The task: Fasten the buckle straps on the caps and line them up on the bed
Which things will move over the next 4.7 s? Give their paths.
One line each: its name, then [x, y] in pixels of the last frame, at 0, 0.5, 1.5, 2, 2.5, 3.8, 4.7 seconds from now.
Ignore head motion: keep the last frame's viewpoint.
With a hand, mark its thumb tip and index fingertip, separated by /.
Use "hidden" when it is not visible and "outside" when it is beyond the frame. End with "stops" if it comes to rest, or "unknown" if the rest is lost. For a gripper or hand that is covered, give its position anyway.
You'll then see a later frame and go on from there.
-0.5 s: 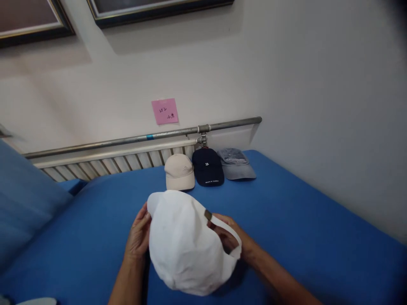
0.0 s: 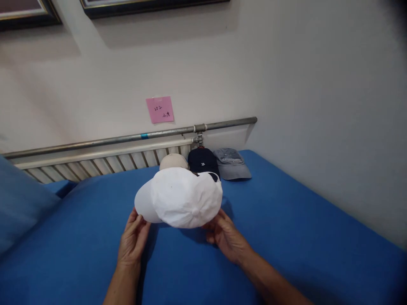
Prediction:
white cap with black CK logo: [180, 198] [177, 258] [186, 234] [187, 228] [188, 236] [196, 230] outside
left hand: [142, 214]/[137, 206] [145, 213]/[142, 204] [177, 237]/[182, 230] [192, 245]/[196, 235] [189, 240]/[193, 233] [153, 230]/[154, 225] [104, 262]/[105, 259]
right hand: [208, 212]/[206, 204] [208, 243]/[213, 252] [219, 224]/[209, 217] [199, 238]/[193, 237] [207, 232]/[195, 229] [240, 194]/[238, 194] [224, 202]/[225, 204]

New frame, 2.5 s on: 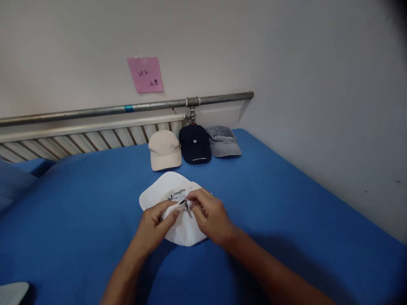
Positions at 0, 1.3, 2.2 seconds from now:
white cap with black CK logo: [177, 208] [184, 203] outside
left hand: [178, 212]/[183, 206] [142, 205]/[143, 200] [94, 235]/[93, 233]
right hand: [196, 204]/[185, 201] [231, 169]/[229, 169] [214, 177]/[215, 179]

